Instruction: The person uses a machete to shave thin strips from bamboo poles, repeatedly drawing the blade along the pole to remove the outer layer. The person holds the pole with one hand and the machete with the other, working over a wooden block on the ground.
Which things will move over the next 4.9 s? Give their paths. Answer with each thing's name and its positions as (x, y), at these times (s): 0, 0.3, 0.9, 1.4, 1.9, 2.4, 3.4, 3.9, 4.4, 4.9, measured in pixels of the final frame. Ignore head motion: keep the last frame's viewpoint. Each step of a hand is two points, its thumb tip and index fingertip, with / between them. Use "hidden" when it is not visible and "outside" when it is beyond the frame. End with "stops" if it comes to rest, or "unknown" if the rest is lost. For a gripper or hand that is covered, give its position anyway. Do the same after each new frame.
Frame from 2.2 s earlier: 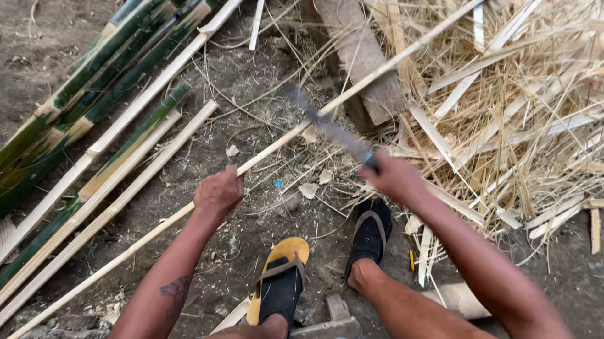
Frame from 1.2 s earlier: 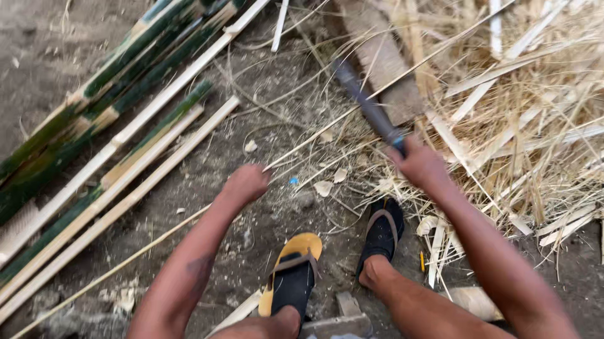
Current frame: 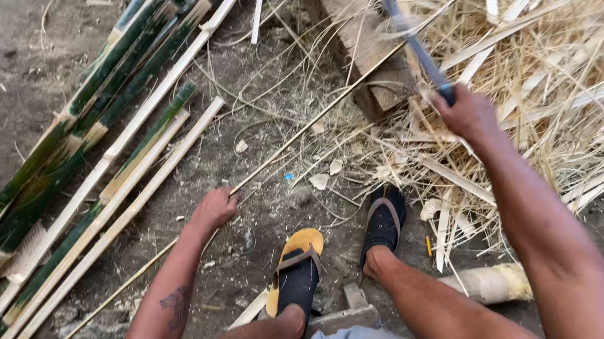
machete: (423, 57) (384, 96) (370, 116) (324, 157) (336, 134) (344, 135) (348, 135) (359, 116) (406, 81) (370, 102)
long thin bamboo strip: (264, 165) (262, 163) (290, 157) (287, 158) (268, 152) (291, 148) (279, 160) (258, 170) (257, 157) (253, 162)
left hand: (240, 194)/(233, 202) (230, 195)/(225, 195) (288, 166)/(285, 170) (283, 164)/(278, 173) (245, 174)/(237, 194) (289, 154)/(282, 160) (278, 165)/(269, 170) (249, 180)/(240, 188) (253, 169)/(237, 174) (245, 176)/(232, 191)
right hand: (430, 103)/(445, 105) (416, 131)/(428, 126) (383, 165)/(395, 164) (359, 176)/(378, 169) (377, 165)/(388, 159) (369, 171)/(386, 169) (367, 171)/(386, 165) (380, 158)/(394, 158) (416, 122)/(435, 125) (392, 145)/(409, 143)

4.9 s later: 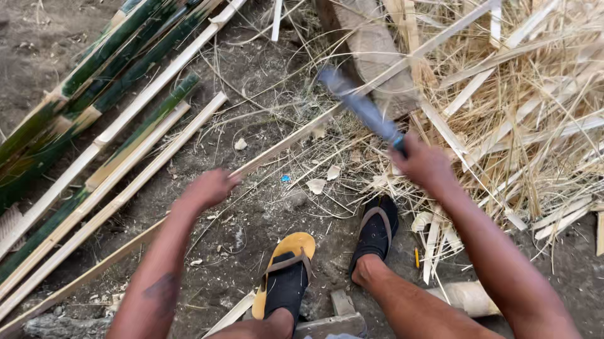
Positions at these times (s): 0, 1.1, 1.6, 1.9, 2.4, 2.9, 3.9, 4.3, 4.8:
machete: (368, 113) (335, 147) (354, 138) (464, 58) (321, 151) (365, 124) (426, 96) (321, 150) (312, 167)
long thin bamboo strip: (250, 166) (252, 174) (237, 187) (234, 193) (261, 177) (249, 183) (241, 183) (262, 165) (260, 171)
left hand: (241, 179)/(227, 194) (240, 192)/(231, 194) (213, 212)/(205, 219) (217, 209)/(211, 214) (269, 169)/(270, 171) (240, 193)/(232, 196) (243, 189)/(229, 187) (272, 166)/(261, 176) (259, 174)/(254, 176)
right hand: (389, 156)/(404, 155) (374, 180)/(391, 172) (390, 166)/(402, 163) (467, 107)/(485, 114) (338, 192)/(359, 184) (384, 168)/(400, 162) (430, 138)/(446, 143) (338, 199)/(357, 192) (347, 193)/(366, 183)

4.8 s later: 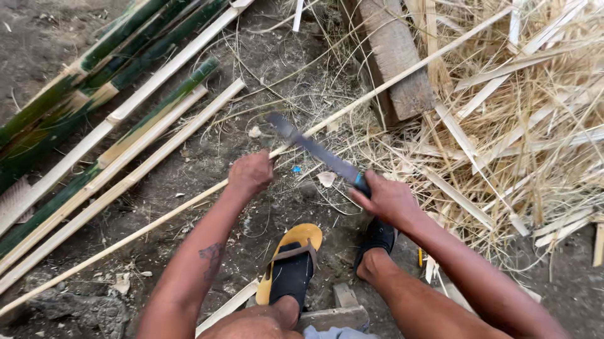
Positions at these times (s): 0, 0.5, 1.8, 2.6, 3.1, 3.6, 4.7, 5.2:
machete: (323, 155) (349, 153) (385, 118) (399, 126) (389, 144) (386, 141) (491, 62) (499, 136)
long thin bamboo strip: (269, 156) (257, 164) (261, 157) (278, 162) (273, 168) (264, 163) (261, 159) (268, 141)
left hand: (268, 159)/(262, 161) (240, 177)/(239, 171) (251, 172)/(238, 184) (326, 138)/(317, 137) (283, 167)/(275, 171) (276, 161)/(262, 171) (270, 160)/(261, 167) (296, 140)/(302, 102)
right hand: (356, 184)/(376, 175) (383, 184)/(398, 172) (382, 164)/(397, 161) (392, 173)/(405, 174) (398, 177)/(411, 167) (385, 189)/(398, 178) (438, 131)/(447, 131) (443, 177)/(458, 171)

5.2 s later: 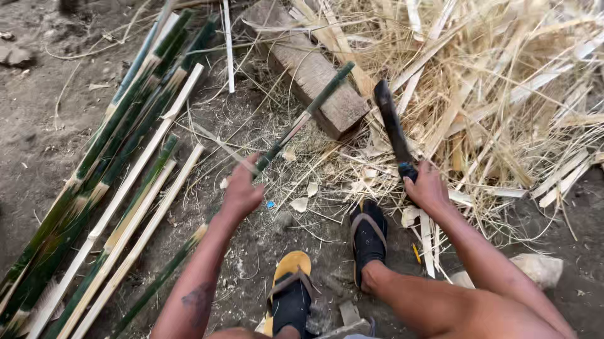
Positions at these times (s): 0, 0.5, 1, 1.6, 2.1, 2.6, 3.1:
machete: (394, 132) outside stops
long thin bamboo strip: (236, 193) (211, 224) (236, 244) (265, 207) (269, 193) (262, 210) (261, 165)
left hand: (259, 185)/(256, 153) (223, 212)/(207, 207) (273, 205)/(264, 190) (281, 211)/(265, 192) (215, 252)/(216, 259) (260, 206)/(255, 203) (230, 159)/(219, 168)
right hand: (409, 178)/(422, 169) (445, 182)/(451, 165) (359, 200)/(366, 187) (343, 206)/(358, 200) (356, 194)/(360, 183) (333, 156)/(330, 170) (498, 71)/(489, 92)

